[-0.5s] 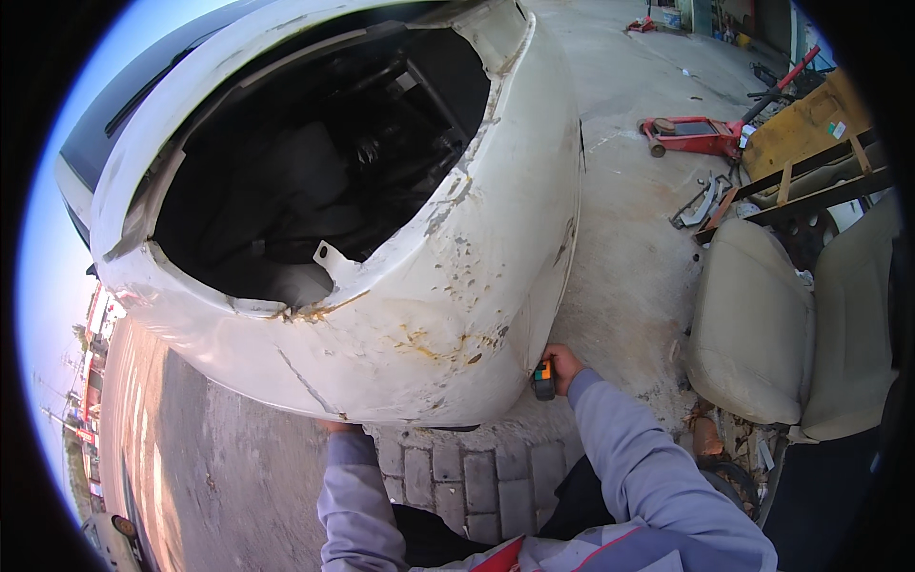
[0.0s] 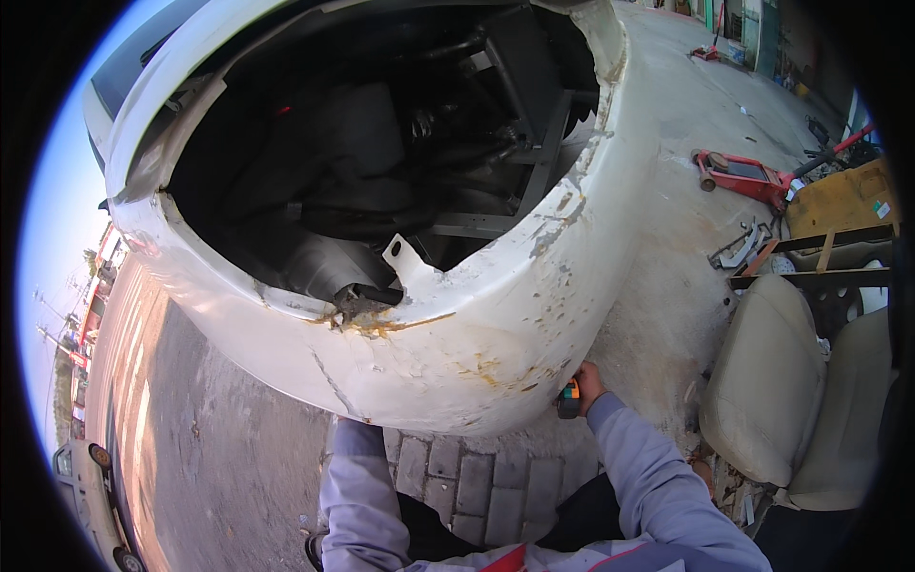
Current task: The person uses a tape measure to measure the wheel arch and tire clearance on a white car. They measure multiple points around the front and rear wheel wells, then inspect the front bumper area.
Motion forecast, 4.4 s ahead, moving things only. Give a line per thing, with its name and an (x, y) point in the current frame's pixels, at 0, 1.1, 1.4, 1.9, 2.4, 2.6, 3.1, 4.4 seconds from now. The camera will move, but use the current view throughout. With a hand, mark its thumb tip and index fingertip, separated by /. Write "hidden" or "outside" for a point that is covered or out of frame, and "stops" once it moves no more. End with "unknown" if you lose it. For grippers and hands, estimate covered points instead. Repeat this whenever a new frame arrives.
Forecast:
orange and black tape measure: (569, 398) (557, 425) (558, 426) (600, 393) (668, 400) (696, 402) (758, 404) (758, 404)
right hand: (570, 365)/(553, 370) (536, 412)/(542, 407) (540, 408)/(546, 407) (604, 367)/(601, 373) (744, 371)/(762, 374) (735, 387)/(758, 383) (594, 348)/(578, 363) (576, 335)/(552, 323)

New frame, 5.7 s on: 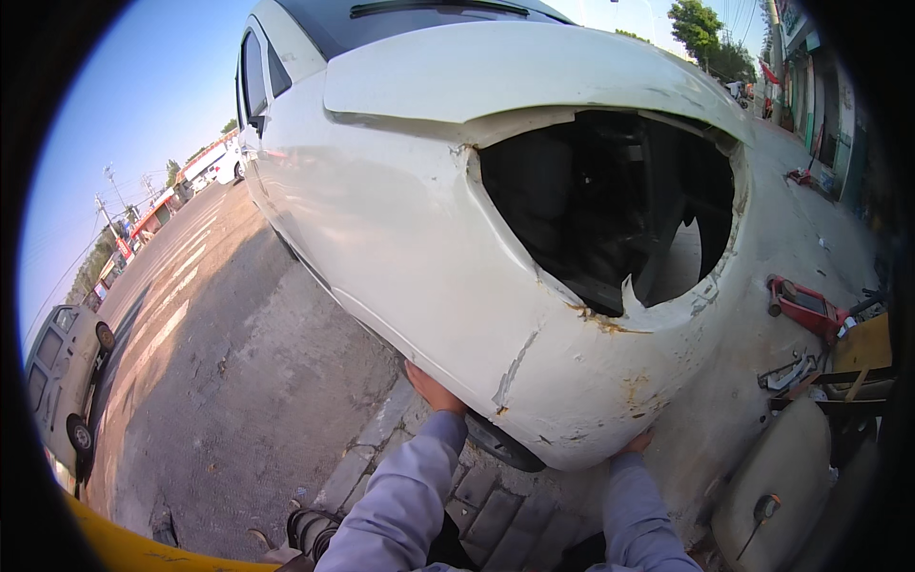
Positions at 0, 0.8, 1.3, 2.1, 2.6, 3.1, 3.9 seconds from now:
left hand: (437, 355)/(414, 350) (487, 369)/(442, 350) (484, 373)/(440, 353) (325, 154)/(319, 205) (336, 149)/(319, 203) (354, 153)/(323, 206) (349, 153)/(319, 201)
right hand: (655, 423)/(635, 409) (391, 42)/(422, 7) (381, 78)/(420, 39) (390, 83)/(408, 68) (396, 80)/(411, 82) (373, 77)/(398, 44) (381, 77)/(397, 48)

